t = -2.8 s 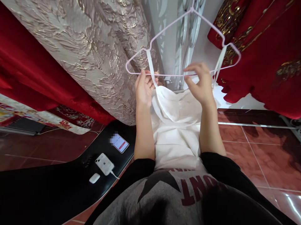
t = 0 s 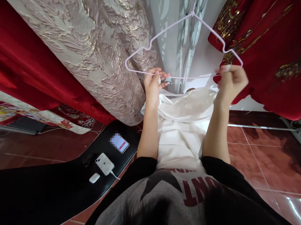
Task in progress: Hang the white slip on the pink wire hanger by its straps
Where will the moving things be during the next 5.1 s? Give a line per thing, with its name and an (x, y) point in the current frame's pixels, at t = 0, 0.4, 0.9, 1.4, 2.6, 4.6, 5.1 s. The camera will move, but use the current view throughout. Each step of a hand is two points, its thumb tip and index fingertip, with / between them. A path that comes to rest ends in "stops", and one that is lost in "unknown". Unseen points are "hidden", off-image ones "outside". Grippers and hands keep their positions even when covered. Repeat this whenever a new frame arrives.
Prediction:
left hand: (158, 70)/(160, 71) (146, 73)/(144, 69) (149, 57)/(133, 43) (157, 70)/(153, 66) (154, 73)/(155, 74) (155, 68)/(157, 69) (155, 69)/(158, 70)
right hand: (226, 74)/(221, 70) (199, 74)/(201, 73) (200, 73)/(201, 72) (198, 74)/(200, 74) (230, 46)/(232, 32) (209, 71)/(208, 68) (232, 59)/(225, 61)

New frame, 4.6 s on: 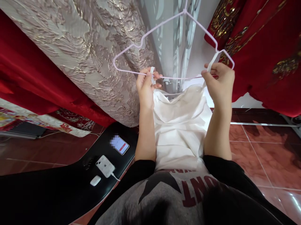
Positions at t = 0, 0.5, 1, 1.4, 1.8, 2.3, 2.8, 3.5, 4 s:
pink wire hanger: (179, 50) (180, 50) (180, 51) (184, 50) (188, 50) (186, 51) (190, 50) (188, 48) (191, 49)
left hand: (152, 69)/(153, 70) (152, 70)/(154, 72) (153, 71)/(155, 72) (157, 75)/(161, 73) (131, 72)/(131, 60) unknown
right hand: (206, 70)/(205, 68) (228, 57)/(222, 60) unknown

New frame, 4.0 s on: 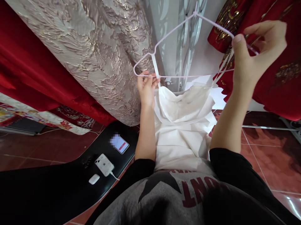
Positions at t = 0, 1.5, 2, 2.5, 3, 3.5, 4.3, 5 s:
pink wire hanger: (195, 49) (183, 51) (188, 50) (191, 51) (194, 51) (191, 52) (192, 52) (190, 52)
white slip with straps: (183, 126) (181, 126) (182, 127) (183, 127) (178, 127) stops
left hand: (150, 74)/(148, 73) (148, 71)/(154, 71) (149, 71)/(155, 72) (152, 69)/(157, 72) (144, 76)/(144, 71) (147, 59)/(149, 58) (151, 56)/(148, 52) (152, 75)/(157, 76)

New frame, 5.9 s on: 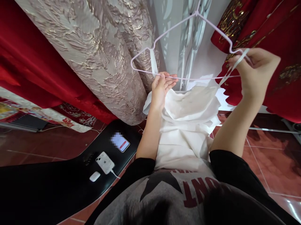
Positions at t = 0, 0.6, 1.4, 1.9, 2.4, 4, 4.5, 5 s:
white slip with straps: (185, 126) (184, 126) (181, 126) (180, 129) (185, 127) (178, 126) stops
left hand: (162, 73)/(169, 74) (168, 74)/(173, 77) (157, 52)/(166, 53) (137, 75)/(136, 70) (163, 73)/(168, 76) (138, 78)/(141, 71) (152, 53)/(151, 53) unknown

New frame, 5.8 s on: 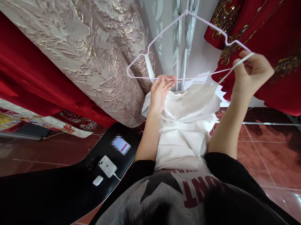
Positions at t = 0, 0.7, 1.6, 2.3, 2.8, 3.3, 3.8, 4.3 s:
pink wire hanger: (189, 49) (187, 51) (188, 51) (185, 51) (183, 49) (181, 49) (188, 50) (193, 49)
white slip with straps: (183, 126) (183, 126) (178, 127) (176, 129) (183, 127) (183, 126) (184, 126) (177, 127)
left hand: (164, 75)/(167, 82) (162, 76)/(166, 82) (155, 73)/(154, 72) (121, 75)/(125, 71) (158, 74)/(164, 74) (155, 73)/(158, 75) (159, 74)/(163, 76) (140, 79)/(139, 74)
right hand: (237, 62)/(240, 56) (215, 58)/(222, 45) (180, 81)/(179, 82) (179, 80)/(176, 81) (214, 73)/(220, 62) (235, 45)/(230, 46) (221, 66)/(221, 67) (194, 70)/(202, 65)

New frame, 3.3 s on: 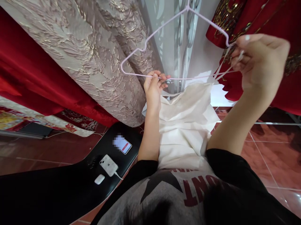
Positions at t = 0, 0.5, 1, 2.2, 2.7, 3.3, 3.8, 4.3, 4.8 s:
pink wire hanger: (183, 48) (190, 48) (195, 48) (192, 48) (188, 50) (193, 48) (189, 50) (191, 49) (181, 50)
white slip with straps: (184, 126) (186, 126) (178, 126) (182, 127) (185, 125) (183, 126) (181, 126) (179, 128) (185, 126)
left hand: (156, 72)/(160, 74) (161, 73)/(165, 75) (142, 79)/(141, 74) (172, 72)/(177, 76) (161, 72)/(166, 77) (170, 74)/(178, 76) (162, 68)/(161, 69) (131, 77)/(133, 69) (152, 70)/(159, 70)
right hand: (238, 44)/(233, 44) (224, 65)/(223, 66) (197, 69)/(204, 64) (202, 70)/(200, 63) (253, 60)/(260, 51) (197, 63)/(194, 60) (187, 78)/(183, 81) (185, 79)/(182, 82) (220, 72)/(225, 59)

